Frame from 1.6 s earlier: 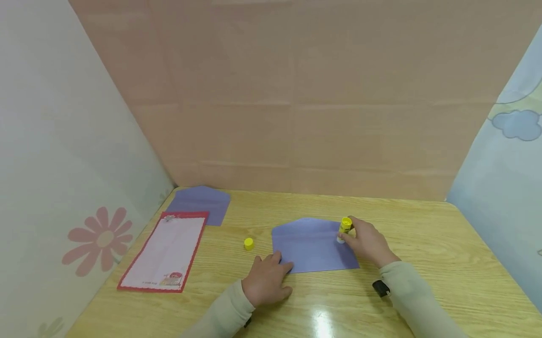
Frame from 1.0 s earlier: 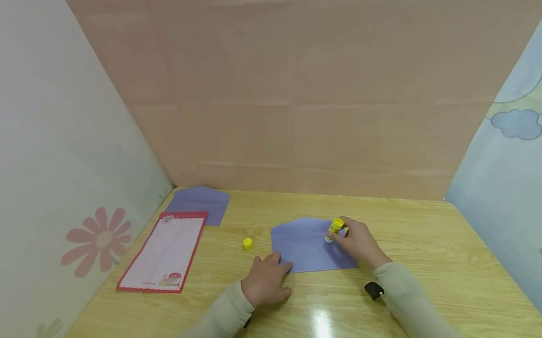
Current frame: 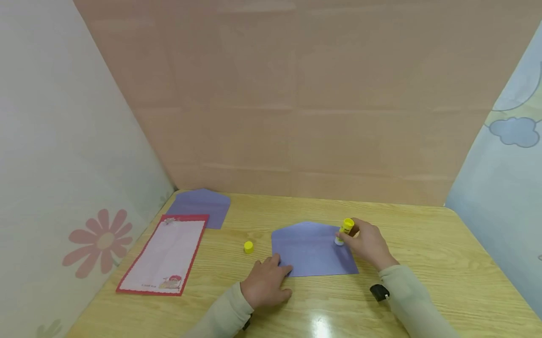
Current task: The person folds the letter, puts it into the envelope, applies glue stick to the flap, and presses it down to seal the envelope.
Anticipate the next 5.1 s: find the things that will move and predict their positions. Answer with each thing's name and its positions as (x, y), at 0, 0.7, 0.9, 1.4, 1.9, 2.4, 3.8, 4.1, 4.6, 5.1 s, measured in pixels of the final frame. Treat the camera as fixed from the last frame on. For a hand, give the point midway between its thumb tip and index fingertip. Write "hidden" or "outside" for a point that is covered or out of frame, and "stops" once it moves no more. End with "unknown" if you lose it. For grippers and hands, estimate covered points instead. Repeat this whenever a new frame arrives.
purple envelope: (313, 251) (312, 262) (312, 263) (312, 263) (309, 255) (305, 258) stops
yellow glue stick: (345, 232) (341, 232) (341, 231) (340, 228) (338, 229) (336, 234) (306, 251) (306, 252) (311, 255) (312, 255)
yellow glue cap: (249, 247) (249, 247) (249, 247) (249, 247) (249, 247) hidden (287, 243) (289, 244) (292, 247) (295, 248)
left hand: (296, 285) (287, 281) (285, 279) (286, 281) (286, 280) (270, 253) (293, 248) (295, 249) (297, 253) (300, 254)
right hand: (347, 235) (350, 242) (347, 241) (342, 229) (341, 232) (340, 235) (307, 257) (305, 258) (307, 260) (309, 260)

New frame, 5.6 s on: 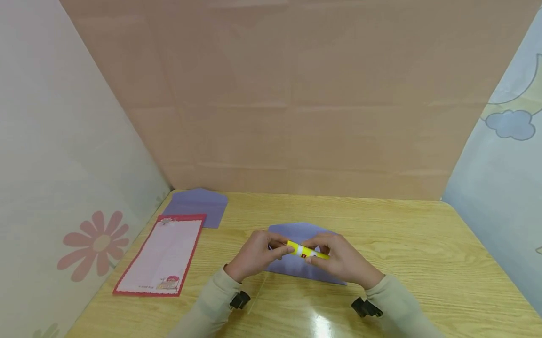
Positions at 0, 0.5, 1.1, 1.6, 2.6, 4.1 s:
yellow glue stick: (310, 253) (306, 250) (305, 251) (334, 237) (364, 229) (365, 228)
yellow glue cap: (293, 247) (291, 245) (291, 245) (331, 221) (367, 217) (368, 217)
left hand: (298, 251) (295, 248) (296, 247) (287, 250) (283, 247) (298, 264)
right hand: (307, 257) (304, 254) (304, 255) (337, 235) (371, 228) (316, 260)

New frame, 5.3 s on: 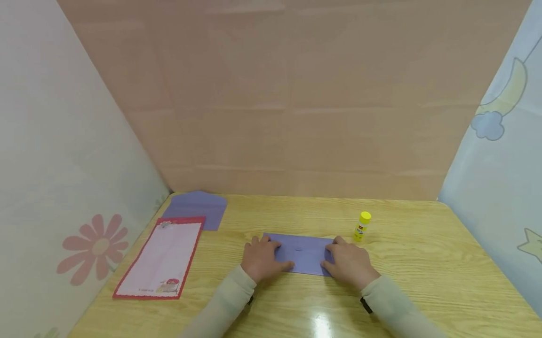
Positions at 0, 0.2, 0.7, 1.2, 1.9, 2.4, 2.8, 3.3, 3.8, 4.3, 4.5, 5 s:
purple envelope: (300, 254) (299, 254) (299, 252) (299, 252) (298, 251) (299, 252) (299, 252) (298, 252) (299, 252) (301, 235) (300, 228) (299, 219)
left hand: (289, 259) (281, 258) (292, 261) (289, 259) (287, 260) (288, 259) (278, 256) (274, 257) (274, 258) (273, 251) (271, 254) (272, 255)
right hand: (329, 261) (332, 259) (321, 258) (316, 257) (315, 260) (316, 259) (329, 256) (332, 259) (315, 266) (307, 257) (306, 248) (305, 238)

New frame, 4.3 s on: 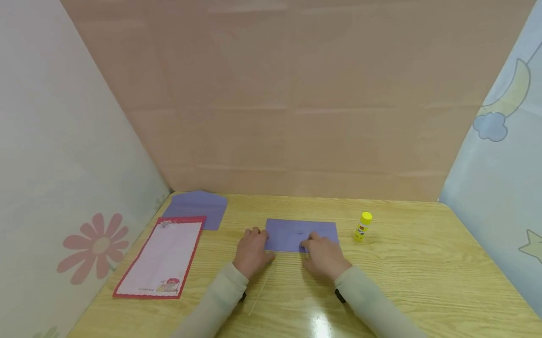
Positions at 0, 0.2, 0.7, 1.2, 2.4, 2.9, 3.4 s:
purple envelope: (302, 236) (301, 229) (299, 220) stops
left hand: (273, 252) (271, 254) (272, 256) (234, 242) (150, 255) (143, 255) unknown
right hand: (307, 257) (306, 249) (305, 238) (311, 242) (316, 243) (317, 244) unknown

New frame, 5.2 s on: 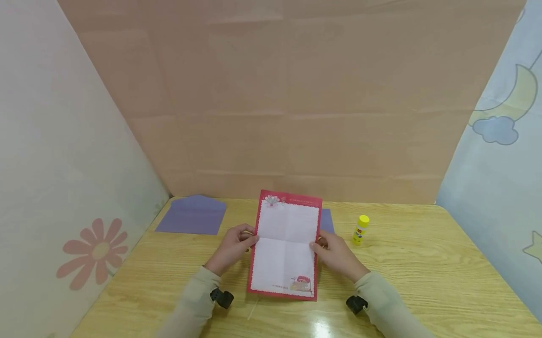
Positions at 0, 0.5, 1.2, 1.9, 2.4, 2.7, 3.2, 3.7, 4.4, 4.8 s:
red-bordered letter paper: (285, 242) (290, 243) (293, 264) (288, 267) (290, 267) (288, 268) (291, 276) (294, 271) (294, 256) (290, 262)
left hand: (261, 239) (262, 244) (263, 245) (276, 247) (289, 257) (290, 259) (296, 265) (294, 265) (280, 258) (288, 255)
right hand: (315, 246) (321, 246) (323, 242) (315, 247) (306, 246) (303, 248) (293, 250) (302, 243) (312, 243) (304, 249)

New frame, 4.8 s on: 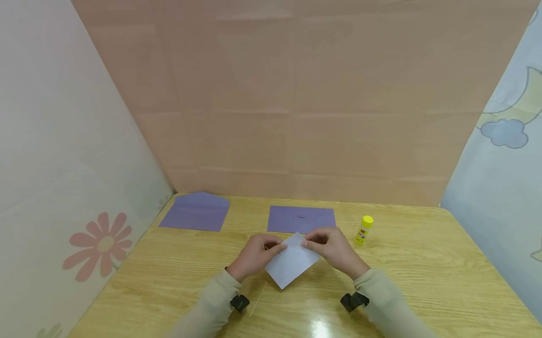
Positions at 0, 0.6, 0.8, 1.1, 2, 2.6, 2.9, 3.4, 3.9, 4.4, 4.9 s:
purple envelope: (196, 212) (196, 212) (196, 212) (196, 212) (196, 212) (196, 212) (196, 212) (196, 212) (196, 212) (196, 215) (205, 232)
red-bordered letter paper: (293, 260) (297, 252) (295, 250) (293, 248) (293, 231) (295, 238) (298, 250) (303, 263) (316, 270) (324, 272) (324, 273)
left hand: (291, 252) (283, 257) (279, 254) (276, 245) (277, 250) (278, 257) (279, 263) (269, 254) (222, 228) (218, 236) (231, 259)
right hand: (307, 247) (315, 242) (316, 240) (317, 243) (320, 243) (320, 242) (320, 243) (322, 256) (333, 262) (341, 264) (339, 264)

